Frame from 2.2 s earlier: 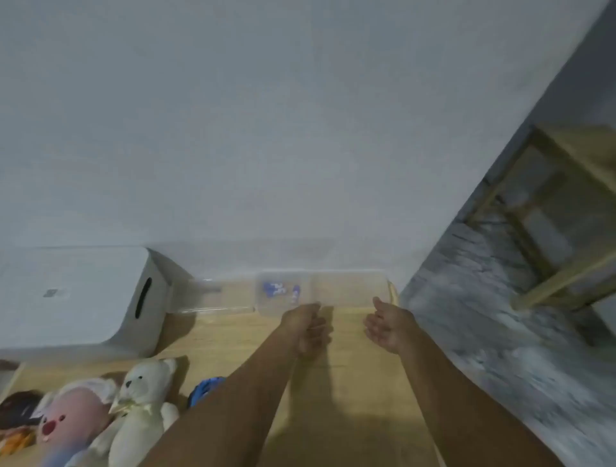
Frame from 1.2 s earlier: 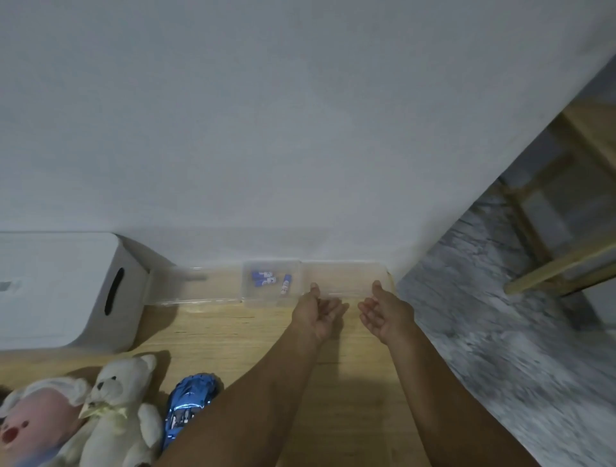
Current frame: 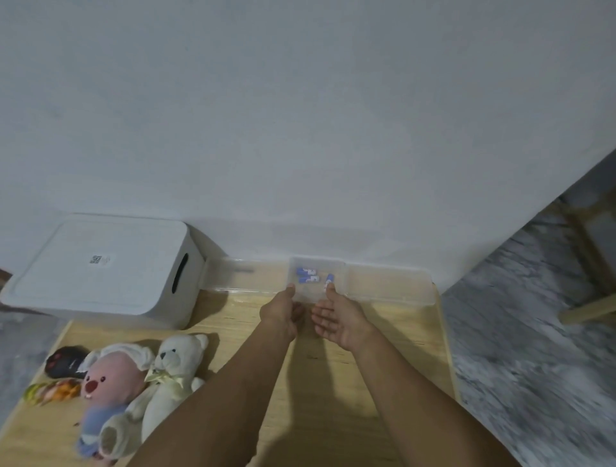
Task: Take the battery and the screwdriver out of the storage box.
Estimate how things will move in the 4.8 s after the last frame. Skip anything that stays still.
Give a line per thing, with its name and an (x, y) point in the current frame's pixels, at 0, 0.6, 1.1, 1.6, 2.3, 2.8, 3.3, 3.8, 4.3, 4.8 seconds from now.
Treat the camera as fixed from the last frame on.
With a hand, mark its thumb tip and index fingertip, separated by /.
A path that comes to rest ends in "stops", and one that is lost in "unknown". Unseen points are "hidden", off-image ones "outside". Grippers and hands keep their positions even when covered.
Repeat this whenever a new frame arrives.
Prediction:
left hand: (298, 287)/(298, 299) (286, 277)/(297, 297) (231, 287)/(235, 300) (220, 283)/(222, 286) (217, 270)/(229, 278) (195, 316)/(197, 317) (155, 337)/(156, 338) (226, 339)/(225, 339) (233, 296)/(239, 289) (229, 260)/(228, 260)
right hand: (326, 284)/(313, 306) (330, 279)/(314, 298) (277, 298)/(279, 310) (264, 288)/(259, 294) (264, 275)/(258, 287) (237, 284)/(237, 293) (202, 335)/(207, 340) (278, 327)/(280, 328) (274, 309)/(271, 305) (264, 293)/(258, 282)

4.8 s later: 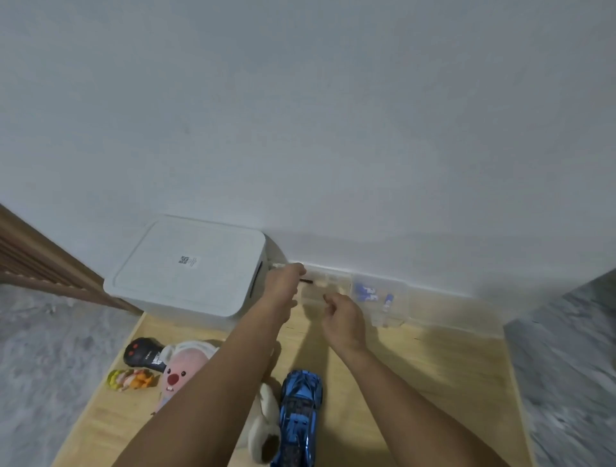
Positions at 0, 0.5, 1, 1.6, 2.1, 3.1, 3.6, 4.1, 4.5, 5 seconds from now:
small black screwdriver: (305, 281) hidden hidden (348, 342) (355, 342) (357, 350) stops
bunch of blue and white batteries: (366, 293) (366, 293) (366, 293) (366, 293) (366, 293) (366, 293) (362, 295) (361, 303) stops
left hand: (306, 273)/(302, 272) (292, 275)/(291, 256) (290, 276)/(290, 252) (300, 315)/(291, 274) (308, 331)/(300, 287) (346, 329)/(354, 296) (343, 327)/(353, 302) (333, 327)/(353, 300) stops
right hand: (332, 307)/(324, 295) (303, 286)/(300, 290) (307, 287)/(305, 287) (355, 349)/(347, 344) (361, 350)/(359, 346) (393, 291)/(386, 284) (374, 296)/(370, 287) (368, 299)/(369, 289) (362, 307)/(369, 294) (361, 309)/(363, 300)

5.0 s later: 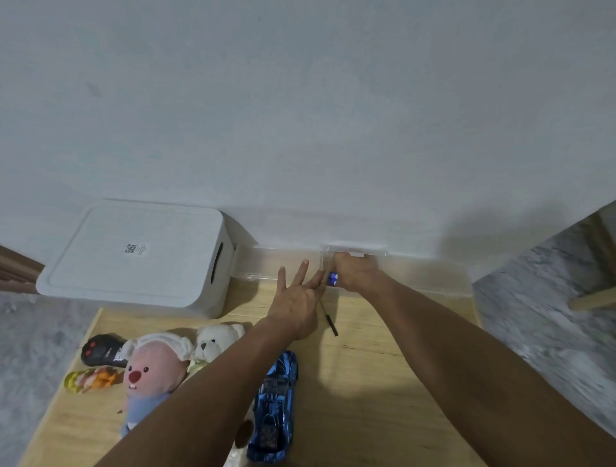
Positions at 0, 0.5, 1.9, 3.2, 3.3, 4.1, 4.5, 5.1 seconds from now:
bunch of blue and white batteries: (333, 278) (340, 269) (342, 310) (346, 316) stops
blue and white battery: (363, 273) (363, 273) (363, 273) hidden hidden (361, 311) (355, 314) (352, 311)
left hand: (304, 307)/(326, 271) (306, 303)/(327, 258) (310, 299)/(325, 247) (312, 301)/(325, 246) (312, 301)/(326, 246) (313, 309)/(325, 270) (305, 310)/(321, 269) (283, 335)/(280, 318)
right hand: (334, 282)/(336, 272) (350, 271)/(345, 272) (338, 311)/(350, 307) (369, 267)/(360, 265) (372, 269)/(362, 266) (371, 318)/(367, 315) (363, 329)/(358, 323) (358, 333)/(352, 322)

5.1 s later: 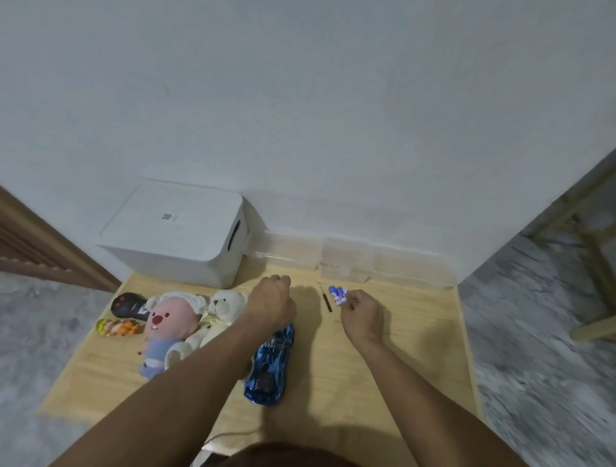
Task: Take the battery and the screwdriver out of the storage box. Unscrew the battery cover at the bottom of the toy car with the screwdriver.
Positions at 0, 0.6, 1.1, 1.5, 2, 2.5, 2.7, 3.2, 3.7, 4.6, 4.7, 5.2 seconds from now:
blue toy car: (270, 366) (283, 360) (292, 340) (298, 316) (316, 286) (331, 268) (334, 264) (340, 264) stops
small black screwdriver: (326, 300) (324, 304) (326, 315) (345, 298) (362, 263) (359, 246) (357, 236) (363, 228) stops
black battery cover: hidden hidden hidden hidden (323, 284) (336, 265) (339, 261) (345, 260) stops
left hand: (284, 297)/(283, 286) (282, 343)/(269, 326) (294, 347)/(283, 321) (311, 305)/(298, 303) (322, 263)/(330, 270) (326, 237)/(327, 230) (324, 232)/(311, 208) (332, 232)/(322, 205) (333, 234)/(322, 206) (328, 233)/(317, 202) stops
right hand: (349, 306)/(345, 298) (334, 324)/(332, 316) (338, 323)/(336, 315) (356, 303)/(353, 298) (380, 263)/(397, 241) (368, 243)/(372, 215) (363, 237)/(369, 218) (377, 221)/(379, 216) (376, 223)/(378, 218) (382, 224)/(381, 219) (383, 224)/(381, 219) (374, 220)/(375, 210)

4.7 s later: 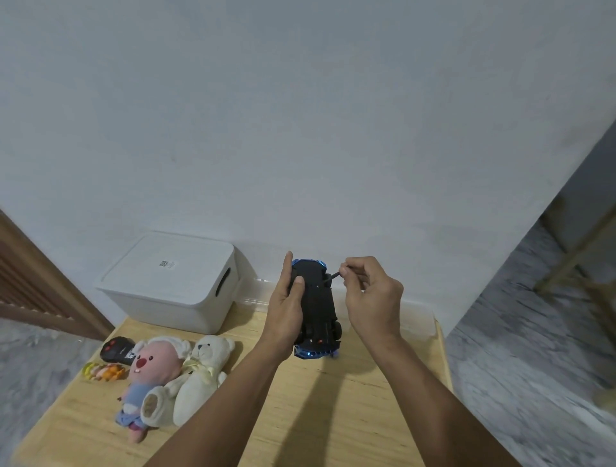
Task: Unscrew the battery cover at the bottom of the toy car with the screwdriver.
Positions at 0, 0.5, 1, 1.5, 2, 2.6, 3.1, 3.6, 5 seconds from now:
blue toy car: (315, 309) (316, 308) (317, 309) (319, 311) (319, 313) (320, 314) (319, 315) (320, 316) (314, 331)
black battery cover: (316, 305) (317, 305) (318, 305) (320, 307) (320, 309) (321, 311) (320, 311) (321, 312) (315, 324)
left hand: (301, 277)/(292, 251) (303, 276)/(293, 250) (303, 277)/(294, 250) (304, 279)/(295, 253) (304, 281)/(295, 256) (305, 283)/(296, 258) (304, 283)/(296, 258) (306, 283)/(297, 257) (305, 299)/(295, 271)
right hand: (347, 270)/(345, 265) (338, 266)/(339, 257) (341, 265)/(336, 253) (337, 264)/(332, 252) (337, 264)/(332, 252) (331, 263)/(329, 253) (331, 264)/(331, 251) (336, 264)/(331, 251) (327, 305)/(324, 300)

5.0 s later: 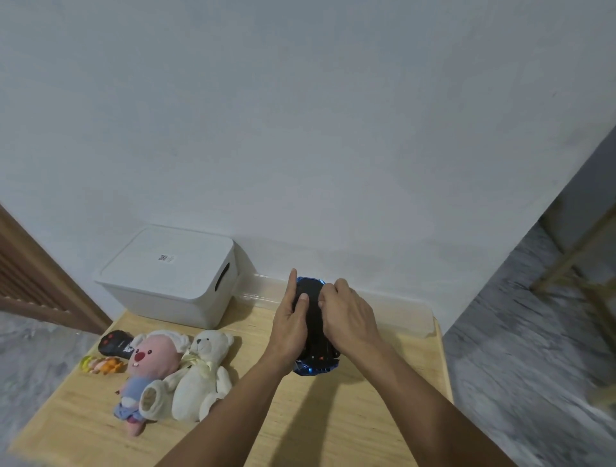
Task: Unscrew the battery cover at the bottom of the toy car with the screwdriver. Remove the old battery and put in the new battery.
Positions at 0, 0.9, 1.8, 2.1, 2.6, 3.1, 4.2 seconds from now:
blue toy car: (314, 327) (288, 365) (298, 355) (301, 358) (305, 359) (300, 360) (260, 350)
black battery cover: (315, 321) (290, 359) (299, 348) (302, 352) (307, 353) (304, 352) (305, 377)
left hand: (305, 295)/(296, 267) (276, 333)/(267, 312) (287, 328)/(290, 322) (287, 328)/(297, 334) (291, 330)/(303, 329) (292, 329)/(303, 325) (254, 329)/(255, 322)
right hand: (327, 301)/(324, 296) (358, 371)/(350, 363) (347, 357)/(358, 353) (365, 354)/(364, 348) (334, 340)/(330, 335) (307, 343)/(306, 334) (315, 366)/(313, 367)

